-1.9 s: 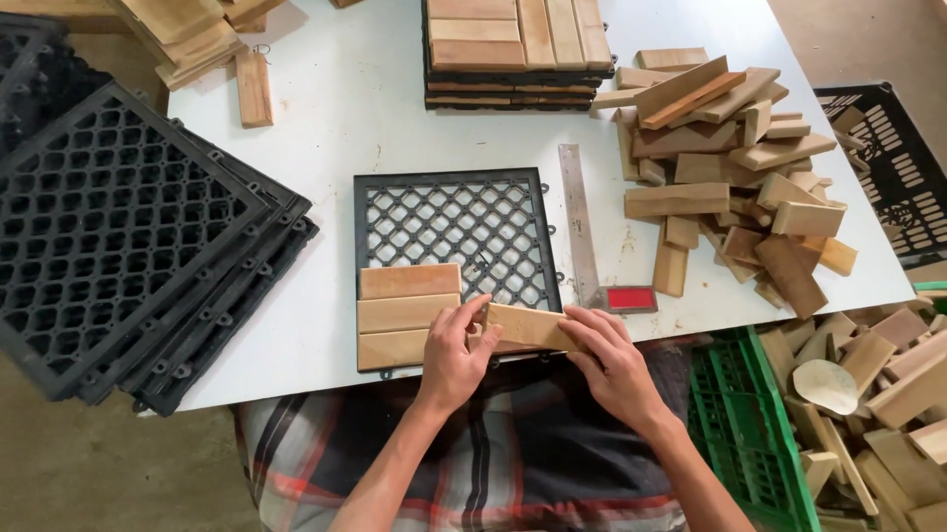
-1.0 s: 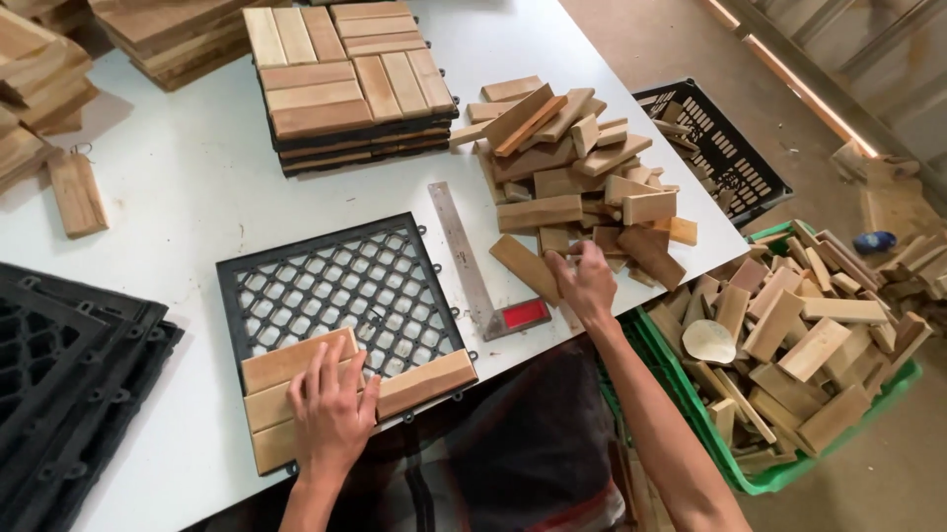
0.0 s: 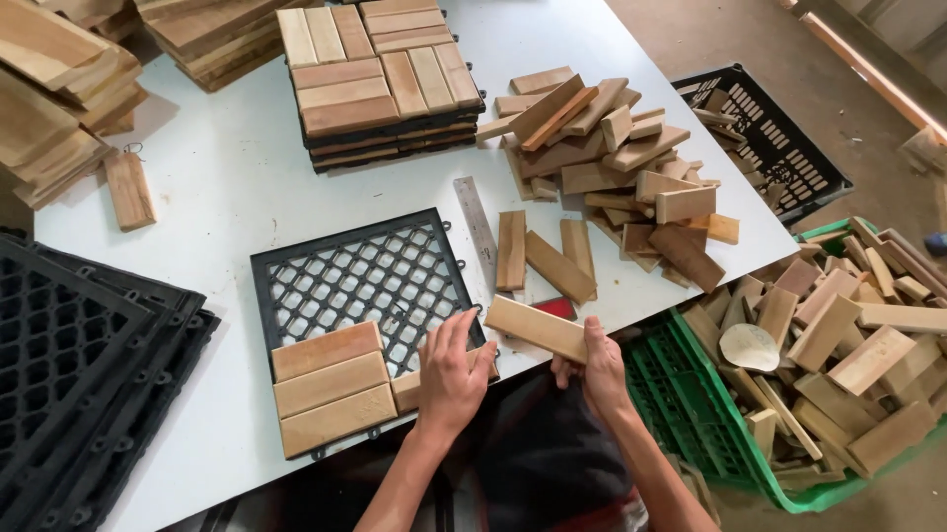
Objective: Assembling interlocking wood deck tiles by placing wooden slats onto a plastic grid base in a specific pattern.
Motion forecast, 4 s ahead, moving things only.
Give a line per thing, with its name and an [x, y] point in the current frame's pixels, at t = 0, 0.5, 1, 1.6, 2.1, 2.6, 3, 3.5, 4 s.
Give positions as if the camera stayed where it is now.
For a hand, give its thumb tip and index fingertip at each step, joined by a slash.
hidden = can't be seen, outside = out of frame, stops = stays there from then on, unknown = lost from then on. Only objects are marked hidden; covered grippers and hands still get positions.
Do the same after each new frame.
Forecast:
light wooden slat: [537, 328] [504, 341] [450, 330] [444, 332] [437, 343] [439, 344] [433, 348] [442, 346] [442, 346]
golden wooden slat: [511, 250] [511, 250] [511, 250] [511, 250] [511, 250] [511, 250] [511, 250] [499, 238] [546, 217]
left hand: [494, 342]/[477, 312] [449, 352]/[446, 331] [400, 349]/[394, 327] [389, 346]/[392, 332] [376, 339]/[388, 353] [354, 337]/[374, 349] [360, 343]/[371, 341] [378, 343]/[388, 341] [380, 342]/[395, 340]
right hand: [593, 317]/[558, 343] [538, 339]/[537, 354] [477, 330]/[482, 315] [466, 333]/[484, 306] [463, 336]/[477, 307] [466, 340]/[476, 306] [405, 396]/[400, 345] [491, 288]/[497, 265] [588, 219]/[587, 211]

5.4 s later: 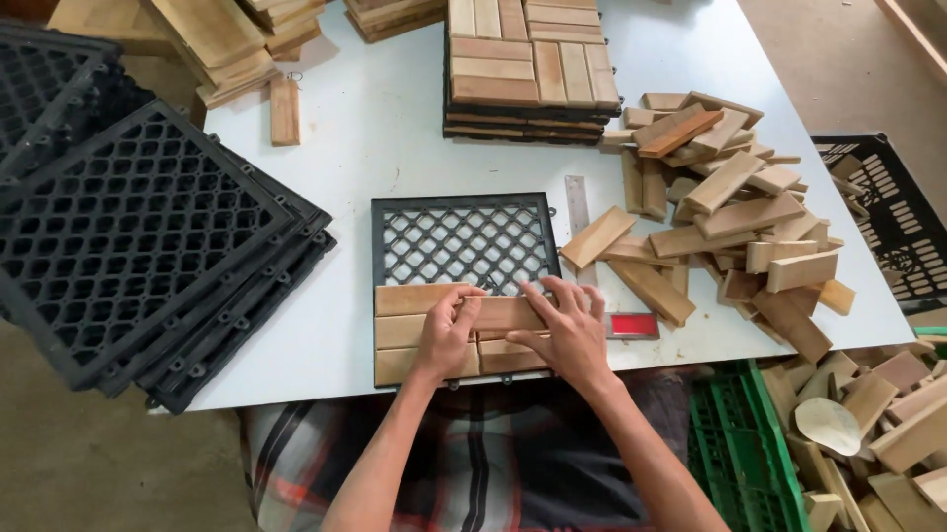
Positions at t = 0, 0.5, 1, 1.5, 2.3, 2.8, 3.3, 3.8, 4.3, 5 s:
golden wooden slat: [598, 236] [598, 236] [598, 236] [598, 236] [604, 223] [525, 283] [522, 274] [515, 263] stops
reddish wooden slat: [511, 312] [507, 309] [519, 276] [510, 289] stops
left hand: [477, 300]/[487, 298] [457, 293]/[474, 294] [502, 286]/[479, 264] [475, 293]/[473, 273] [478, 294]/[480, 284] [492, 297]/[477, 282] [497, 298]/[471, 298] [482, 274]/[472, 262] [463, 275]/[472, 247] [468, 283]/[472, 255]
right hand: [507, 341]/[524, 286] [587, 320]/[594, 292] [554, 280]/[566, 254] [545, 293]/[558, 267] [569, 260]/[582, 243] [575, 272]/[563, 264] [547, 267]/[565, 245] [533, 266]/[556, 240] [561, 262]/[559, 247] [606, 269]/[616, 231]

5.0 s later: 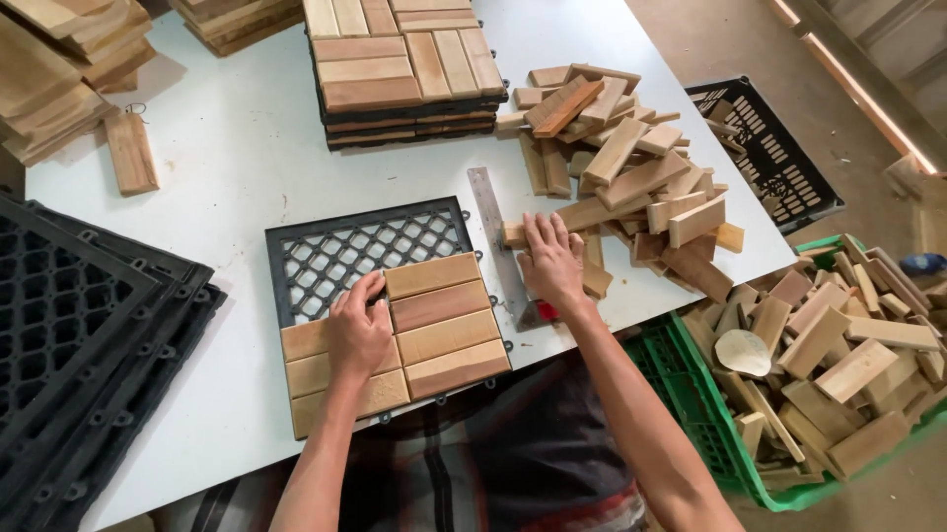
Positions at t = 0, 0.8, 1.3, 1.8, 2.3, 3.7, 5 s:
streaked wooden slat: [533, 232] [369, 306] [390, 309] [375, 295] [312, 302] stops
pale wooden slat: [595, 211] [595, 211] [595, 211] [595, 211] [595, 211] [580, 216] [397, 312]
left hand: [381, 306]/[379, 274] [371, 294]/[395, 334] [359, 290]/[361, 324] [326, 288]/[341, 280] [267, 314]/[260, 300] [270, 333]/[270, 318] [333, 318]/[339, 298]
right hand: [521, 256]/[523, 217] [400, 304]/[377, 296] [455, 284]/[450, 257] [439, 280]/[432, 275] [351, 310]/[366, 269] [548, 221]/[550, 210] [445, 327]/[449, 297]

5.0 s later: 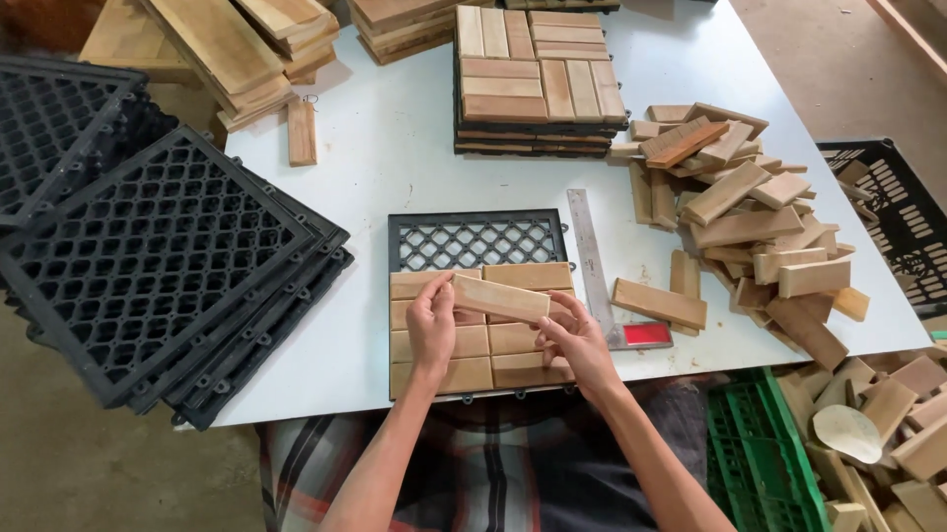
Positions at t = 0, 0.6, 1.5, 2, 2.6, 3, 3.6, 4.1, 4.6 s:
pale wooden slat: [500, 299] [532, 250] [522, 246] stops
beige wooden slat: [727, 192] [727, 192] [727, 192] [727, 192] [730, 183] [725, 181] [650, 212] [522, 256] [522, 248]
left hand: [448, 290]/[454, 275] [504, 270]/[484, 237] [472, 267]/[482, 249] [482, 275]/[492, 256] [502, 278]/[514, 254] [506, 282]/[514, 266] [503, 283]/[511, 268] [508, 278]/[489, 235] [502, 265]/[484, 234]
right hand: [542, 321]/[548, 295] [558, 263]/[580, 240] [545, 258]/[564, 237] [593, 288]/[610, 268] [660, 214]/[696, 185] [681, 214]/[703, 179] [638, 242]/[640, 214] [557, 249]/[563, 237] [556, 252]/[569, 233]

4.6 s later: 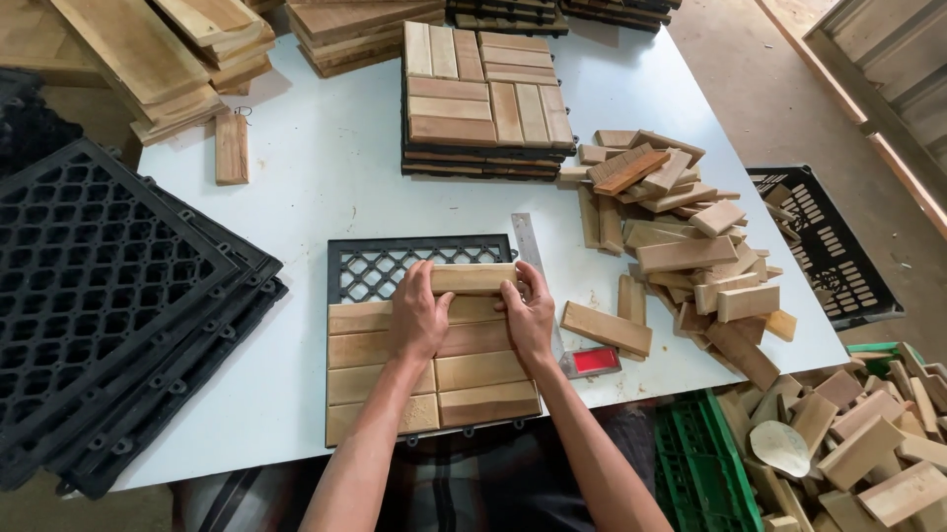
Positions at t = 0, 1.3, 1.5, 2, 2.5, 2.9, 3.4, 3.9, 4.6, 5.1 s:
beige wooden slat: [473, 278] [474, 277] [473, 279] [472, 279] [472, 280] [474, 276] [474, 269] [462, 250] stops
left hand: [453, 294]/[434, 262] [453, 292]/[436, 265] [452, 295]/[435, 268] [451, 294]/[435, 269] [451, 295]/[435, 270] [451, 292]/[434, 264] [435, 287]/[434, 258] [439, 295]/[433, 255] stops
right hand: [508, 282]/[521, 262] [508, 281]/[521, 260] [508, 283]/[520, 262] [508, 283]/[520, 264] [508, 283]/[520, 265] [493, 286]/[519, 260] [499, 284]/[523, 255] [495, 265]/[505, 241] [494, 268]/[512, 254] [498, 271]/[512, 257]

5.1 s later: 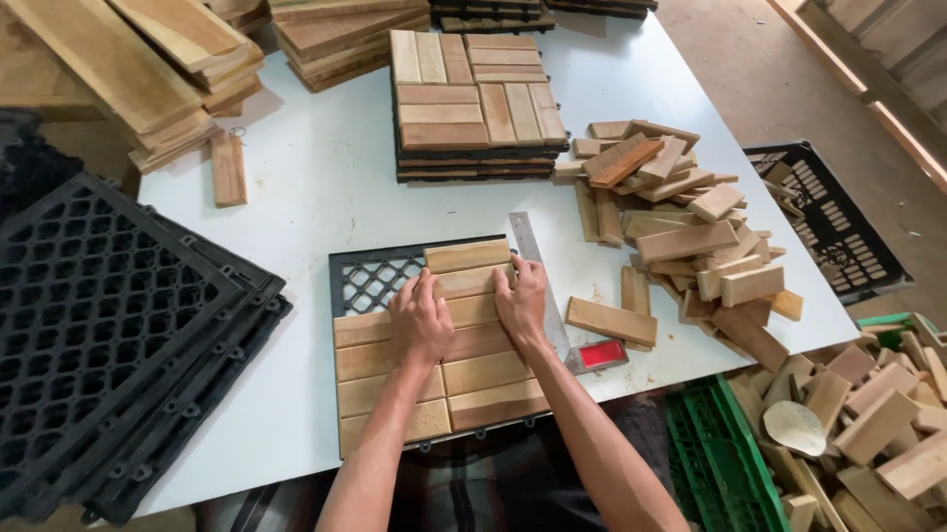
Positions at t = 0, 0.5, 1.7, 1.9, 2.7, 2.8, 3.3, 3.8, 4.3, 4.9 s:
light brown wooden slat: [608, 216] [608, 216] [478, 307] [455, 349] [365, 297] [365, 298] [373, 293] stops
olive-tan wooden slat: [587, 210] [587, 210] [587, 210] [587, 210] [587, 210] [587, 210] [587, 210] [588, 227] [579, 235] [579, 235]
left hand: [441, 303]/[438, 279] [438, 301]/[439, 281] [427, 314]/[428, 291] [400, 327]/[406, 334] [321, 323]/[323, 308] [322, 323]/[328, 310] [326, 324]/[332, 326] [319, 333]/[329, 331] [317, 335]/[328, 331] [322, 327]/[331, 329]
right hand: [497, 271]/[510, 256] [534, 249]/[541, 236] [524, 344]/[514, 337] [489, 371]/[477, 334] [399, 320]/[392, 290] [400, 322]/[391, 292] [404, 309]/[411, 279] [589, 257]/[588, 254] [657, 254]/[654, 220] [670, 255]/[693, 224]

